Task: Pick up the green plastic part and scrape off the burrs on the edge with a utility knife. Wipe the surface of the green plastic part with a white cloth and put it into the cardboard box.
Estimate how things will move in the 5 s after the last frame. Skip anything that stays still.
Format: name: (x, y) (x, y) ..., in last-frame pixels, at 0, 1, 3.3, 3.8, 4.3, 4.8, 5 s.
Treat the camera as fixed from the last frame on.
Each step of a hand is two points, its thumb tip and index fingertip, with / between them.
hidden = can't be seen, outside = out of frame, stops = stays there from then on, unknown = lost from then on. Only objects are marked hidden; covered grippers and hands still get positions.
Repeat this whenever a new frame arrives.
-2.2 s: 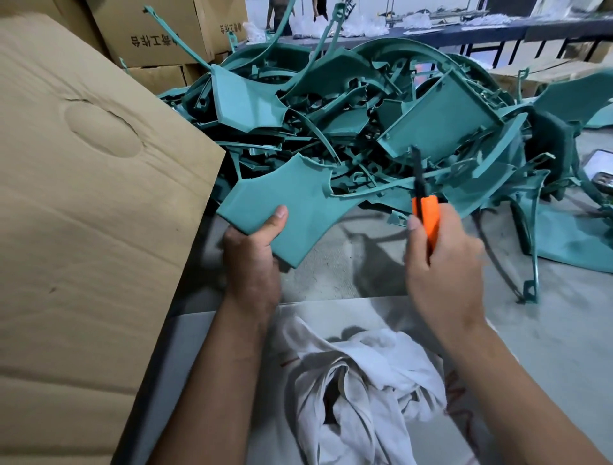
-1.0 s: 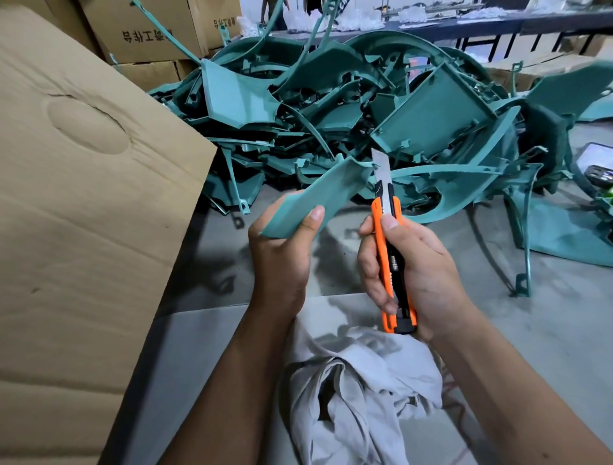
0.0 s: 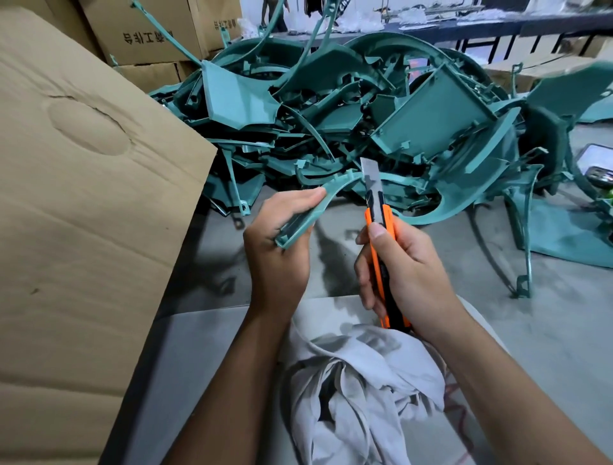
green plastic part: (318, 205) (259, 183) (361, 223) (338, 212) (350, 263) (327, 253) (286, 226)
orange utility knife: (382, 249) (369, 260) (389, 277) stops
white cloth: (364, 391) (364, 391) (412, 250) (467, 226) (464, 226) (460, 227) (434, 229)
left hand: (304, 215)/(313, 196) (255, 193)/(240, 192) (334, 229)/(326, 230) (320, 224)/(304, 226) (343, 233)/(339, 244) (324, 227)/(326, 242) (283, 212)/(299, 231)
right hand: (372, 224)/(362, 244) (357, 263)/(371, 237) (382, 206)/(385, 220) (468, 188)/(468, 201) unknown

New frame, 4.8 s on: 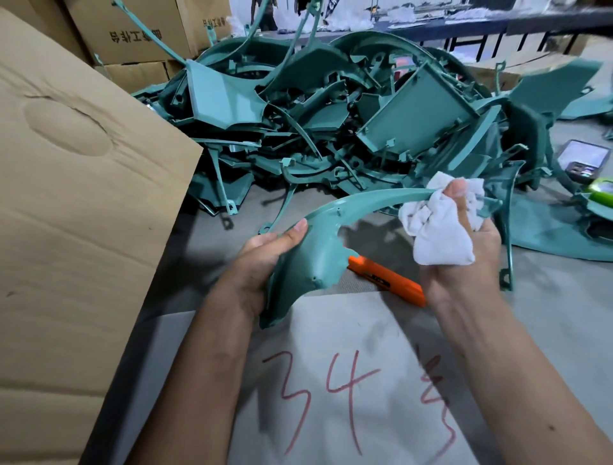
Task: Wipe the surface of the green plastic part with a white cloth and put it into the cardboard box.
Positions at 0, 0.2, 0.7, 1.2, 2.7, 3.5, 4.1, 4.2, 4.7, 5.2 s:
green plastic part: (314, 251) (273, 225) (281, 258) (267, 204) (332, 207) (315, 209) (355, 184) (320, 195) (336, 170) (337, 187)
white cloth: (443, 222) (418, 225) (444, 209) (468, 217) (403, 226) (429, 211) (359, 248) (336, 264) (344, 250) (398, 232)
left hand: (311, 226)/(314, 241) (269, 211)/(286, 229) (280, 226)/(285, 241) (244, 192)/(242, 175) (322, 223)/(318, 211) (299, 220)/(296, 204) (339, 206)/(292, 181) (346, 212)/(292, 176) (302, 200)/(300, 167) (307, 200)/(309, 184)
right hand: (448, 188)/(447, 203) (412, 193)/(415, 212) (426, 188)/(430, 178) (501, 184)/(467, 207) (385, 201)/(373, 223) (416, 186)/(406, 198) (343, 244)/(359, 251) (326, 259)/(334, 257) (335, 228)/(335, 246) (381, 201)/(381, 232)

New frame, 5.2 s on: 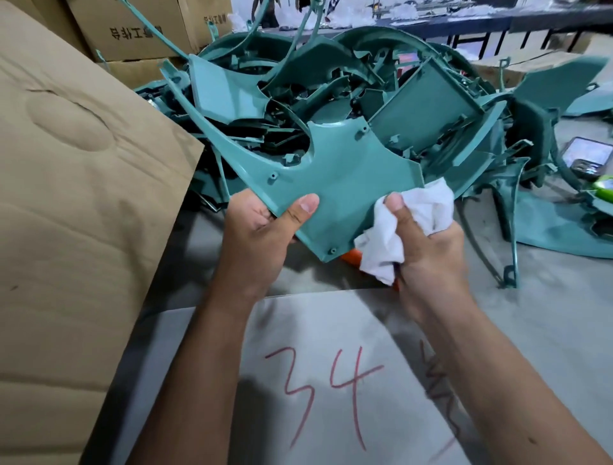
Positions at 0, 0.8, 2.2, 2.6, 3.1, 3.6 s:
green plastic part: (340, 182) (305, 198) outside hidden hidden hidden
white cloth: (402, 228) (385, 233) (310, 342) stops
green plastic part: (225, 92) (225, 92) (225, 92) (225, 92) (225, 92) (212, 77)
left hand: (311, 195)/(313, 179) (265, 182)/(258, 164) (128, 129)/(109, 122) (201, 185)/(191, 177) (241, 201)/(245, 203) (203, 161)/(207, 157)
right hand: (385, 196)/(385, 228) (370, 210)/(384, 249) outside (260, 148)/(253, 158) (245, 140)/(255, 116) (236, 97)/(236, 106)

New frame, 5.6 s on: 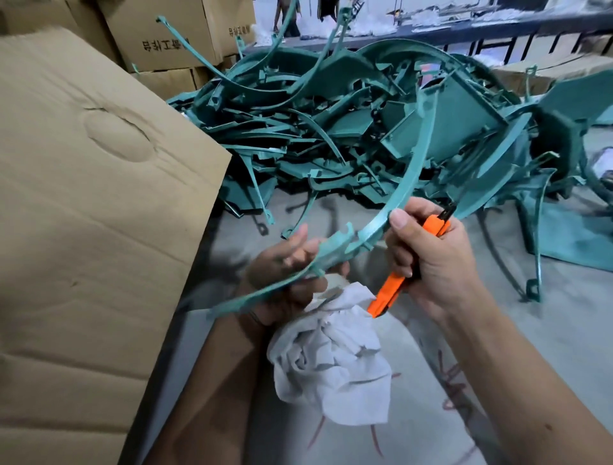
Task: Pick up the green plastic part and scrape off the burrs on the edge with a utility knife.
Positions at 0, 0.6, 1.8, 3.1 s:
orange utility knife: (410, 261) (421, 223) (383, 260) (387, 243)
green plastic part: (321, 259) (287, 209) (312, 227) (303, 222)
left hand: (319, 218)/(352, 262) (299, 227)/(293, 209) (307, 246)/(309, 230) (292, 247)/(286, 226)
right hand: (391, 216)/(398, 211) (397, 210)/(408, 203) (362, 234)/(374, 257) (369, 233)/(380, 254)

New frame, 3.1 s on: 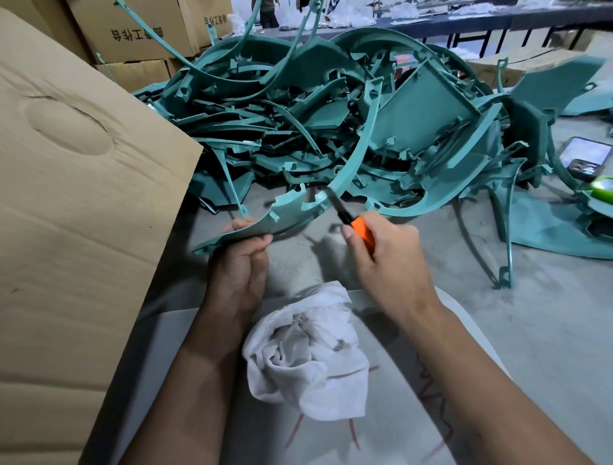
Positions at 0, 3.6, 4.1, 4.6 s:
orange utility knife: (364, 235) (345, 241) (339, 250) (351, 253)
green plastic part: (280, 217) hidden hidden (253, 245)
right hand: (346, 226)/(357, 247) (327, 234)/(343, 259) (317, 245)/(334, 268) (328, 249)/(344, 270)

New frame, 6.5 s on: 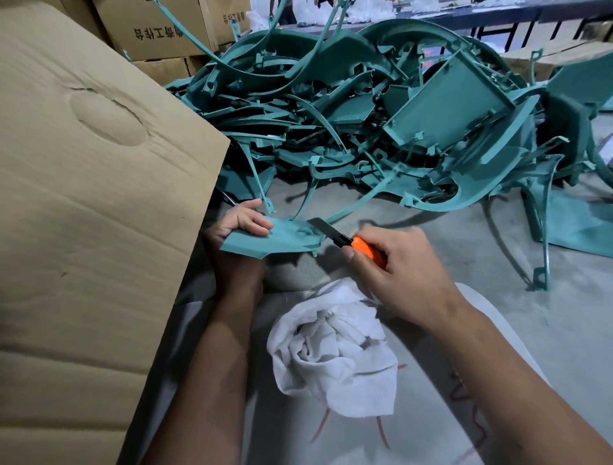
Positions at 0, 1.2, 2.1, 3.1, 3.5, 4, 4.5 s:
orange utility knife: (364, 249) (403, 219) (406, 222) (381, 229) (389, 223) (367, 237) (349, 251)
green plastic part: (280, 238) (335, 217) (324, 195) (325, 206) (335, 205) (327, 206) (336, 199)
left hand: (265, 229)/(270, 222) (320, 230)/(317, 233) (296, 212)/(304, 195) (311, 217)/(311, 210) (321, 217)/(321, 217) (319, 215)/(322, 220) (320, 224)/(316, 247)
right hand: (345, 242)/(363, 266) (386, 207)/(398, 233) (385, 205)/(387, 213) (358, 218)/(363, 224) (370, 210)/(374, 220) (347, 228)/(354, 235) (326, 245)/(333, 240)

